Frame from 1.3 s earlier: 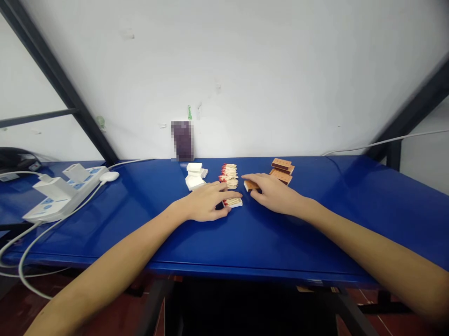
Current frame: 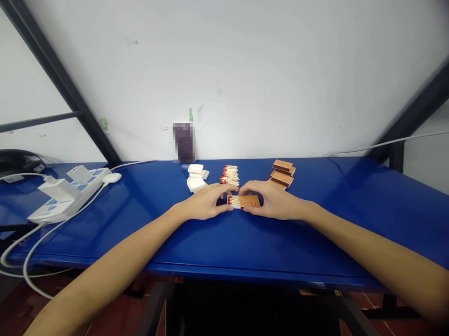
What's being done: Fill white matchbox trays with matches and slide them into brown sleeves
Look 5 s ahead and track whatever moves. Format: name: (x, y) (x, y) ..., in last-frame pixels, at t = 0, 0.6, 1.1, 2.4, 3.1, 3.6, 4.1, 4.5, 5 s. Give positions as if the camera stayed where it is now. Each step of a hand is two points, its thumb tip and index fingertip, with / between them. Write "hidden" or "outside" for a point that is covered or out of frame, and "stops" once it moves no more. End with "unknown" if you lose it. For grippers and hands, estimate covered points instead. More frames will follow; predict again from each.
brown matchbox sleeve: (250, 201) (243, 203) (249, 195) (253, 168) stops
empty white matchbox tray: (196, 185) (196, 185) (196, 185) (200, 186) (228, 205) (235, 212) stops
left hand: (234, 208)/(239, 192) (234, 215)/(244, 192) (234, 203)/(240, 188) (202, 190)/(205, 185) (228, 209)/(237, 210) (221, 186)/(220, 188) (220, 185)/(218, 188) (220, 187)/(216, 196) (216, 191)/(219, 193)
right hand: (245, 207)/(240, 198) (239, 212)/(235, 204) (245, 200)/(240, 197) (276, 184)/(275, 176) (245, 190)/(244, 189) (242, 199)/(231, 193) (242, 200)/(232, 197) stops

